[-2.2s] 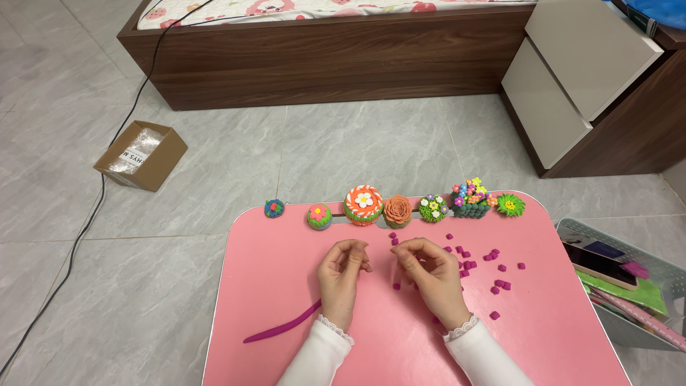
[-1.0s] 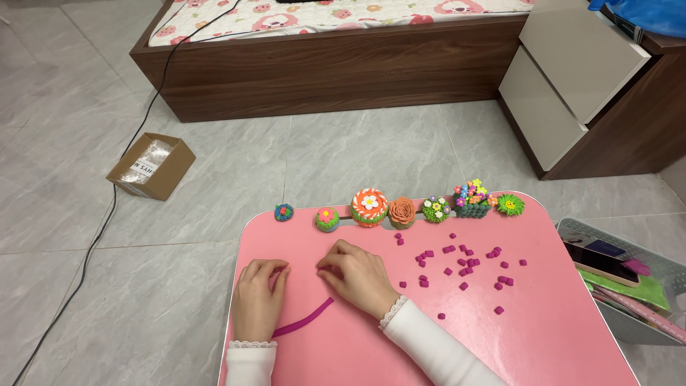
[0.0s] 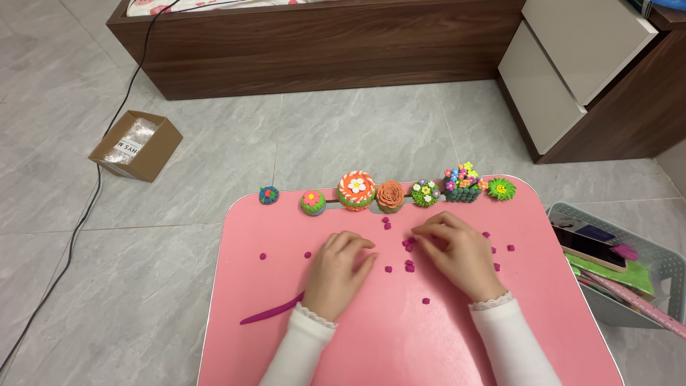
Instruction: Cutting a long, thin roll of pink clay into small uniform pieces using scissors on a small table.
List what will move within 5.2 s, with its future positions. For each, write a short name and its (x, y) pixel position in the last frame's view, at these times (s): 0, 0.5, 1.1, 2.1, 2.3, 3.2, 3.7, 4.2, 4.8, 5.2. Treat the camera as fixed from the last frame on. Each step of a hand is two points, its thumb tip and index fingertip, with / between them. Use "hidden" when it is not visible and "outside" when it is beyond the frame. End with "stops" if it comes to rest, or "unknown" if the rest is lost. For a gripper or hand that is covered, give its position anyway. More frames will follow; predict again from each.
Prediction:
small magenta clay piece: (388, 269) (387, 267) (386, 265) (381, 237) (369, 233) (381, 242) (379, 241) (379, 240) (371, 230) (367, 229)
small magenta clay piece: (413, 240) (413, 237) (410, 230) (405, 237) (413, 229) (409, 235) (408, 235) (410, 234) (420, 224) (419, 222)
left hand: (371, 258)/(370, 249) (390, 260)/(388, 251) (383, 269)/(383, 266) (382, 241)/(382, 236) (367, 235)/(378, 234) (380, 244)/(378, 239) (379, 242)/(377, 238) (379, 243)/(377, 238) (372, 236)/(378, 227) (369, 235)/(377, 226)
right hand: (421, 239)/(416, 234) (420, 244)/(417, 238) (421, 241)/(415, 231) (409, 244)/(405, 238) (416, 235)/(404, 228) (415, 239)/(411, 232) (415, 239)/(410, 231) (417, 239)/(411, 230) (423, 230)/(410, 219) (423, 228)/(409, 220)

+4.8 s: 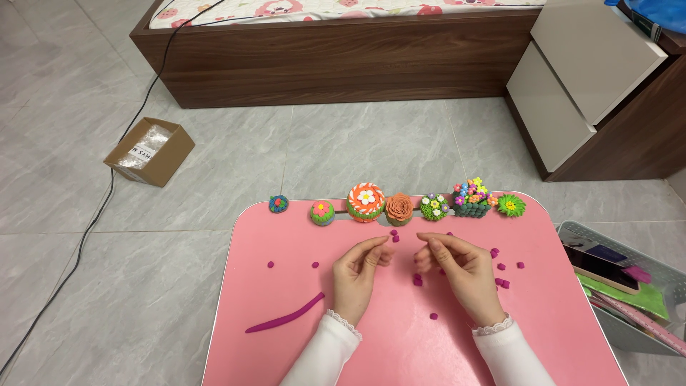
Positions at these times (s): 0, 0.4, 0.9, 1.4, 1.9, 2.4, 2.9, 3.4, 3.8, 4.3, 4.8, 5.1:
small magenta clay piece: (430, 240) (430, 239) (428, 240) (427, 238) (428, 241) (432, 238) (431, 242) (433, 243) (432, 248) (428, 250) (428, 245) (419, 251)
right hand: (433, 246)/(420, 235) (433, 245)/(419, 236) (430, 248)/(418, 235) (431, 247)/(418, 231) (432, 246)/(416, 240) (433, 244)/(420, 237) (432, 247)/(419, 242) (434, 246)/(420, 244) (426, 256)/(428, 246) (425, 256)/(424, 249) (431, 250)/(418, 244) (423, 257)/(419, 250)

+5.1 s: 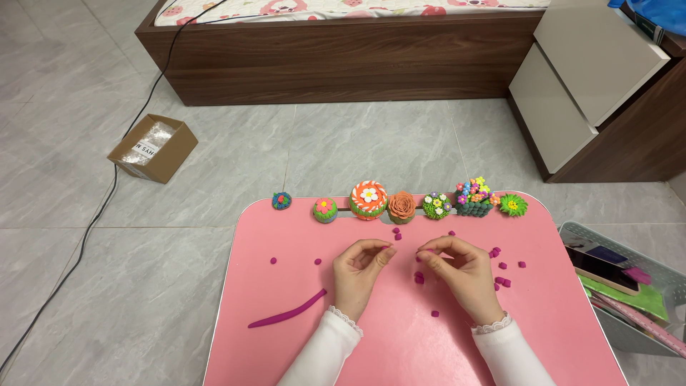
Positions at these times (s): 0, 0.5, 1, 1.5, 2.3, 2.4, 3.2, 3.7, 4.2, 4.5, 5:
small magenta clay piece: (390, 247) (382, 247) (375, 239) (380, 239) (377, 243) (368, 240) (383, 247) (336, 250) (281, 274) stops
small magenta clay piece: (422, 250) (430, 247) (433, 240) (428, 240) (431, 242) (431, 238) (429, 248) (418, 252) (335, 263) stops
left hand: (392, 254)/(388, 246) (387, 251)/(389, 248) (377, 245)/(386, 239) (381, 246)/(387, 236) (379, 246)/(387, 247) (370, 241)/(386, 244) (388, 253)/(384, 248) (348, 252)/(334, 247) (284, 280)/(280, 271) (284, 282)/(283, 275) (320, 274)/(321, 263)
right hand: (426, 255)/(422, 249) (430, 253)/(419, 250) (434, 246)/(420, 241) (431, 248)/(418, 238) (432, 248)/(422, 242) (434, 246)/(423, 232) (427, 254)/(425, 248) (417, 252)/(417, 252) (339, 270)/(339, 262) (345, 267)/(345, 258) (397, 232)/(403, 230)

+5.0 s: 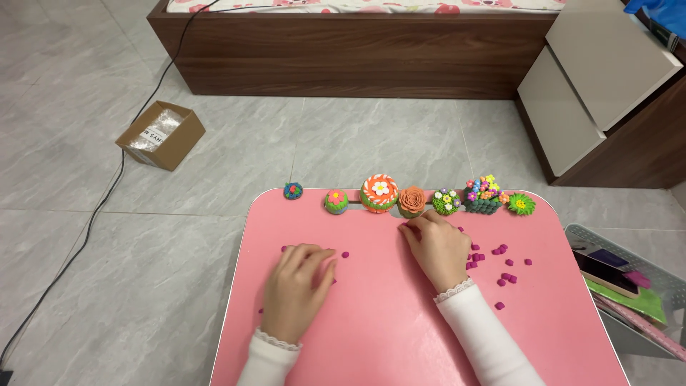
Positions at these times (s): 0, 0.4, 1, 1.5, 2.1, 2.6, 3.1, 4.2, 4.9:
small magenta clay piece: (403, 225) (406, 252) (433, 247) (437, 248) (441, 243) (447, 238) (450, 234) (442, 239) (449, 238)
small magenta clay piece: (404, 231) (399, 252) (399, 249) (399, 245) (387, 242) (389, 243) stops
left hand: (332, 265)/(334, 254) (400, 259)/(393, 244) (405, 254)/(406, 252) (401, 250)/(406, 240) (389, 244)/(400, 243) (391, 245)/(399, 242) (393, 245)/(402, 238) (396, 247)/(397, 238) (392, 243)/(398, 236)
right hand: (408, 227)/(413, 226) (409, 260)/(407, 254) (439, 259)/(429, 245) (437, 256)/(432, 248) (442, 251)/(431, 239) (447, 247)/(440, 236) (452, 243)/(444, 231) (444, 249)/(439, 234) (449, 244)/(439, 235)

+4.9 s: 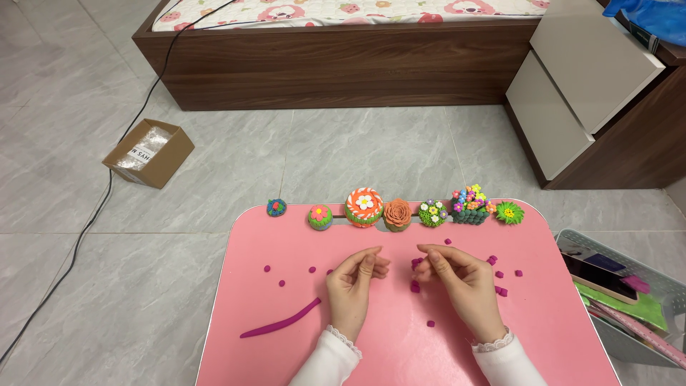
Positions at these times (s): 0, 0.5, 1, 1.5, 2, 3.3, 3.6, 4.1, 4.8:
small magenta clay piece: (431, 251) (425, 252) (422, 259) (426, 260) (420, 260) (430, 252) (425, 262) (428, 262) (427, 256)
left hand: (373, 259)/(381, 250) (378, 262)/(383, 251) (383, 265)/(382, 255) (385, 267)/(380, 259) (377, 262)/(380, 259) (373, 258)/(380, 252) (386, 266)/(385, 260) (387, 264)/(385, 258) (385, 257)/(387, 247)
right hand: (431, 258)/(420, 248) (427, 262)/(419, 247) (423, 268)/(419, 253) (423, 266)/(421, 255) (424, 265)/(420, 257) (431, 259)/(418, 250) (421, 270)/(421, 258) stops

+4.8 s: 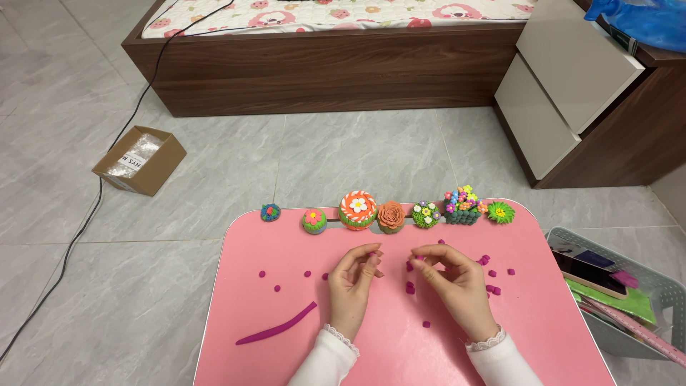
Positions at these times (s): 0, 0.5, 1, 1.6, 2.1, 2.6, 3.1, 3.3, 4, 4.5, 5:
left hand: (377, 260)/(380, 249) (379, 263)/(376, 254) (379, 262)/(375, 253) (364, 257)/(365, 244) (380, 265)/(365, 248) (379, 264)/(376, 255) (374, 261)/(377, 254) (374, 261)/(377, 250) (372, 259)/(377, 258) (372, 258)/(379, 251) (373, 259)/(377, 249)
right hand: (417, 267)/(414, 253) (416, 268)/(415, 255) (418, 266)/(420, 254) (426, 261)/(430, 234) (422, 266)/(426, 240) (419, 268)/(418, 256) (427, 261)/(418, 252) (421, 265)/(416, 251) (427, 260)/(414, 253) (426, 260)/(412, 253) (425, 261)/(415, 246)

